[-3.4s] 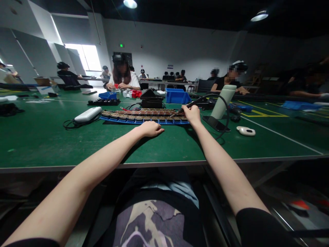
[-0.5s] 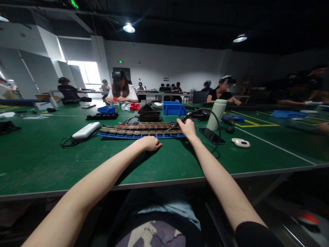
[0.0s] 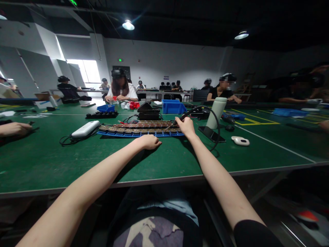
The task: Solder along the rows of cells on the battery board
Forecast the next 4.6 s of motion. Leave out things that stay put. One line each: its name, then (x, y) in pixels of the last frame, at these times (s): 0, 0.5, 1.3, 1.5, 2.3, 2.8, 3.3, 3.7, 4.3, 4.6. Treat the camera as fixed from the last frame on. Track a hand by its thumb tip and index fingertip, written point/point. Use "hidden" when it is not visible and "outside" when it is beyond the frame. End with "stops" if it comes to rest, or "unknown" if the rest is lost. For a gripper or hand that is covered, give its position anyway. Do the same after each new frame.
black corded soldering iron: (180, 119) (185, 117) stops
right hand: (176, 117)/(177, 123) (182, 114)/(182, 121) (185, 117)/(185, 122) stops

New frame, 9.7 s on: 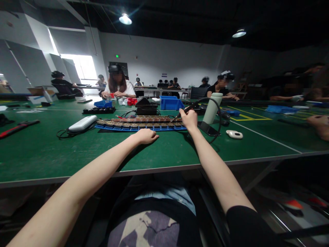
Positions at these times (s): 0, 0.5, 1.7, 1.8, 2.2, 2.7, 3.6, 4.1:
black corded soldering iron: (184, 112) (183, 112) (186, 113) (186, 113) (187, 114) (186, 114) (187, 112) (191, 112)
right hand: (180, 109)/(181, 114) (180, 110)/(180, 114) (184, 111)/(184, 115) (184, 111)/(185, 115) (185, 112)/(186, 115) (185, 111)/(184, 115) (185, 110)/(185, 114) (189, 109)/(190, 113)

